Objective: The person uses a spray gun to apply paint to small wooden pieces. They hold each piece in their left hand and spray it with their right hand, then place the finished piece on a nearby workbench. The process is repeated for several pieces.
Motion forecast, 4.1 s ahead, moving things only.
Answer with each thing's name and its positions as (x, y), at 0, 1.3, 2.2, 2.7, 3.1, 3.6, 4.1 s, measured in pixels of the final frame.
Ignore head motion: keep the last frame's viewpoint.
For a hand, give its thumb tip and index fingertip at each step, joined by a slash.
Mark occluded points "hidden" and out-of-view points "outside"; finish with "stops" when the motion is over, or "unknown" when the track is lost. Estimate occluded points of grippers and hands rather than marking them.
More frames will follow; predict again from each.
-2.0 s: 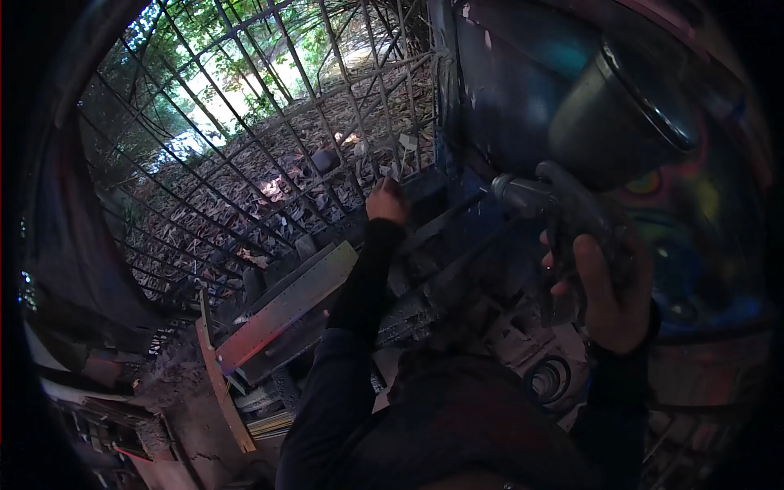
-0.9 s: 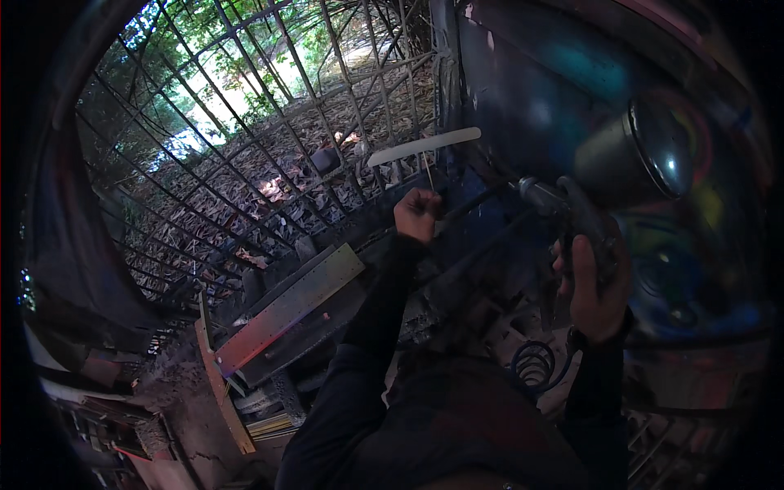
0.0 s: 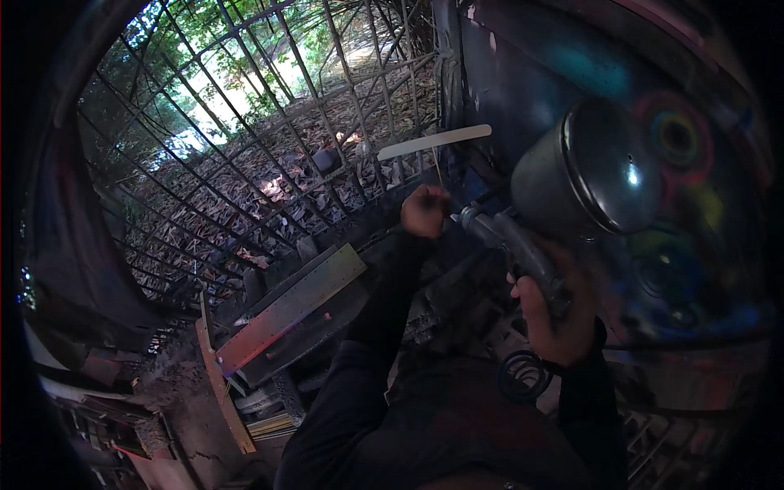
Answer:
metal spray gun with paint cup: (551, 214) (628, 224) (624, 212) (597, 215) (565, 224) (588, 231) (624, 233)
pale wooden slat on a thin stick: (435, 141) (410, 138) (418, 143) (429, 143) (440, 144) (439, 143) (422, 142)
left hand: (445, 194)/(443, 197) (432, 189)/(433, 191) (437, 197)/(439, 197) (445, 200)/(446, 198) (455, 209)/(453, 202) (450, 200)/(452, 201) (441, 198)/(442, 198)
right hand: (520, 285)/(525, 240) (615, 262)/(611, 236) (610, 248)/(601, 230) (571, 274)/(575, 233) (535, 303)/(542, 253) (559, 295)/(565, 249) (605, 278)/(604, 243)

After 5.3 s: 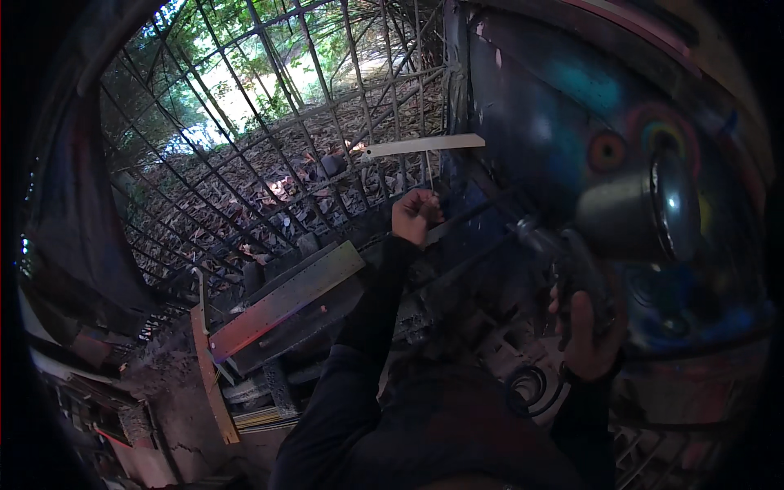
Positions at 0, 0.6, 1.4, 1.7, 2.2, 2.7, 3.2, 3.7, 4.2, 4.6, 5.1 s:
metal spray gun with paint cup: (600, 240) (642, 217) (615, 197) (618, 190) (618, 184) (604, 202) (621, 197) (619, 209) (619, 215) (616, 213) (614, 210)
pale wooden slat on a thin stick: (424, 145) (435, 179) (447, 181) (437, 179) (430, 191) (430, 186) (432, 187) (412, 196) (418, 202) (424, 179) (413, 162)
left hand: (434, 198)/(436, 200) (417, 203)/(414, 195) (415, 200)/(416, 197) (409, 199)/(410, 195) (410, 208)/(404, 202) (406, 205)/(402, 200) (402, 204)/(400, 204) (402, 204)/(405, 198) (406, 203)/(408, 196) (400, 202)/(399, 199) (384, 197)/(381, 199)
right hand: (576, 295)/(582, 258) (631, 261)/(618, 254) (611, 243)/(601, 217) (623, 233)/(611, 211) (613, 217)/(604, 206) (601, 259)/(585, 231) (617, 237)/(608, 214) (616, 252)/(605, 233) (614, 256)/(603, 242) (614, 257)/(604, 237) (611, 253)/(602, 229)

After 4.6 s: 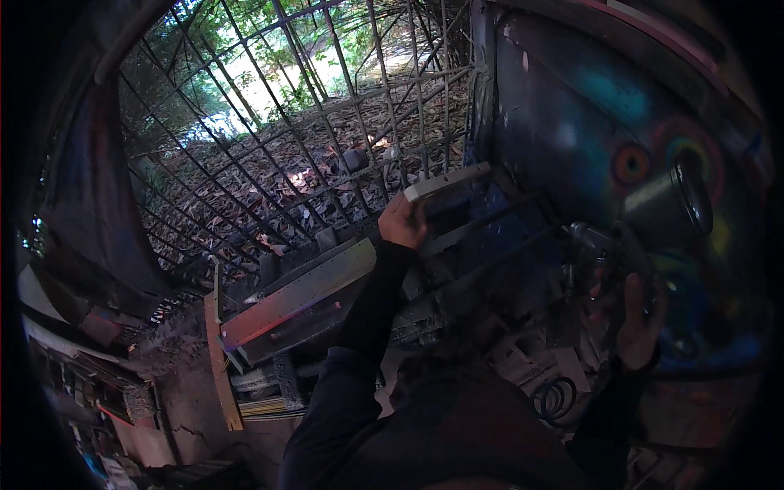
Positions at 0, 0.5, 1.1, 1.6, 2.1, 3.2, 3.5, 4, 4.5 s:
metal spray gun with paint cup: (637, 230) (635, 228) (622, 207) (631, 219) (639, 227) (636, 235) (634, 234) (632, 228) (603, 233)
pale wooden slat on a thin stick: (446, 181) (436, 163) (444, 161) (445, 156) (439, 152) (420, 152) (415, 141) (429, 147) (456, 152)
left hand: (421, 203)/(419, 200) (404, 197)/(402, 199) (410, 193)/(409, 194) (450, 213)/(444, 215) (450, 209)/(446, 211) (432, 200)/(429, 204) (421, 189)/(418, 193) (435, 196)/(432, 198) (466, 209)/(464, 211)
right hand: (631, 275)/(623, 254) (630, 272)/(622, 246) (612, 259)/(602, 226) (623, 263)/(614, 243) (626, 263)/(623, 244) (628, 298)/(621, 255) (623, 306)/(620, 252) (632, 294)/(619, 244) (579, 303)/(577, 252)

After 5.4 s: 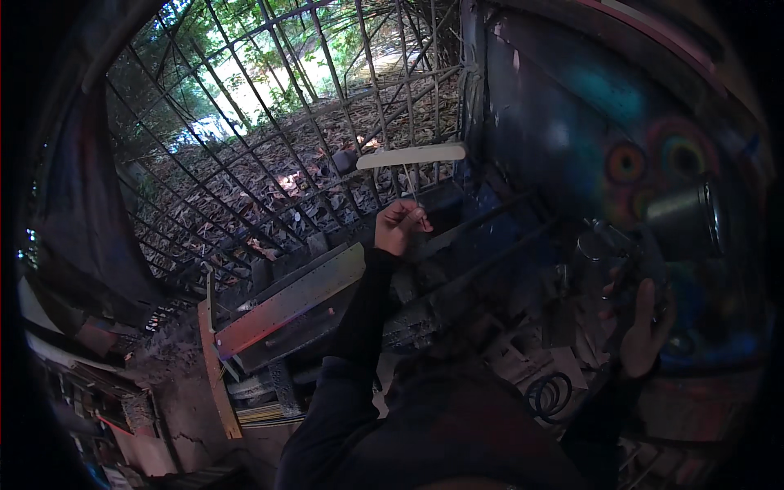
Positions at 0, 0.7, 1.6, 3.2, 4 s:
metal spray gun with paint cup: (652, 240) (640, 242) (640, 211) (507, 233) (469, 246)
pale wooden slat on a thin stick: (412, 156) (410, 150) (431, 148) (333, 198) (327, 201)
left hand: (419, 210)/(419, 210) (420, 204)/(420, 205) (431, 202)/(431, 202) (352, 247)/(359, 248) (339, 239)/(346, 237)
right hand: (645, 280)/(630, 269) (631, 299)/(627, 259) (635, 256)/(624, 236) (510, 271)/(502, 263) (453, 306)/(451, 266)

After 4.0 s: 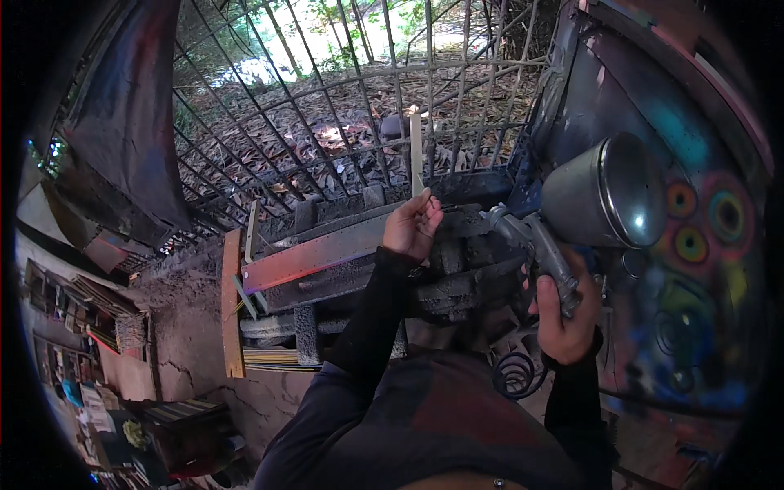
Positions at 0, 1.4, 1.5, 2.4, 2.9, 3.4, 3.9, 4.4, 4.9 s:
metal spray gun with paint cup: (571, 227) (523, 247) (513, 249) (524, 245) (669, 215) (673, 227) (659, 225) (632, 220) (661, 242)
pale wooden slat on a thin stick: (416, 152) (353, 211) (340, 221) (371, 226) (485, 196) (510, 193) (495, 143) (498, 144) (496, 152)
left hand: (419, 193)/(427, 193) (363, 248)/(364, 247) (348, 255)/(348, 251) (359, 231)/(360, 225) (462, 196)/(466, 193) (483, 192)/(485, 191) (467, 184)/(469, 183) (472, 192)/(476, 186) (469, 178)/(468, 176)
right hand: (546, 277)/(549, 241) (515, 276)/(507, 268) (508, 279)/(501, 273) (515, 287)/(513, 276) (644, 268)/(651, 235) (645, 289)/(651, 254) (642, 266)/(641, 241) (606, 271)/(612, 239) (641, 290)/(641, 259)

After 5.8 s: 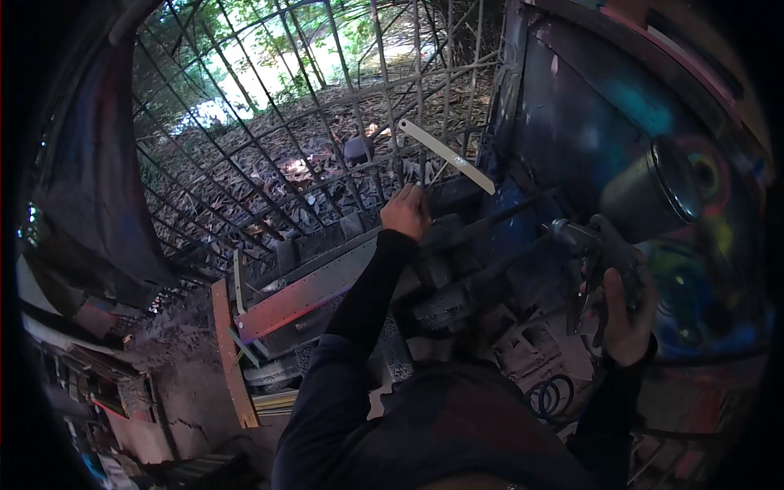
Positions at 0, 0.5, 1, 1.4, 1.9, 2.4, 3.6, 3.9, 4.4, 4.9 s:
metal spray gun with paint cup: (622, 223) (536, 233) (507, 238) (512, 248) (512, 247) (502, 248) (496, 258) stops
pale wooden slat on a thin stick: (447, 156) (357, 229) (290, 293) (274, 303) (271, 302) (274, 301) (290, 289) (285, 290) (294, 284) (296, 282)
left hand: (421, 198)/(419, 199) (359, 260)/(355, 265) (299, 304)/(295, 304) (291, 313)/(288, 311) (288, 309)/(284, 312) (293, 309)/(288, 310) (305, 304)/(301, 305) (304, 304)/(301, 307) (302, 306)/(299, 302) (303, 301)/(300, 297)
right hand: (614, 268)/(608, 247) (540, 264)/(533, 259) (511, 269)/(506, 267) (512, 277)/(509, 277) (511, 287)/(519, 273) (504, 281)/(503, 276) (496, 289)/(499, 282) (497, 292)/(507, 280) (494, 293)/(505, 281) (494, 295)/(510, 277)

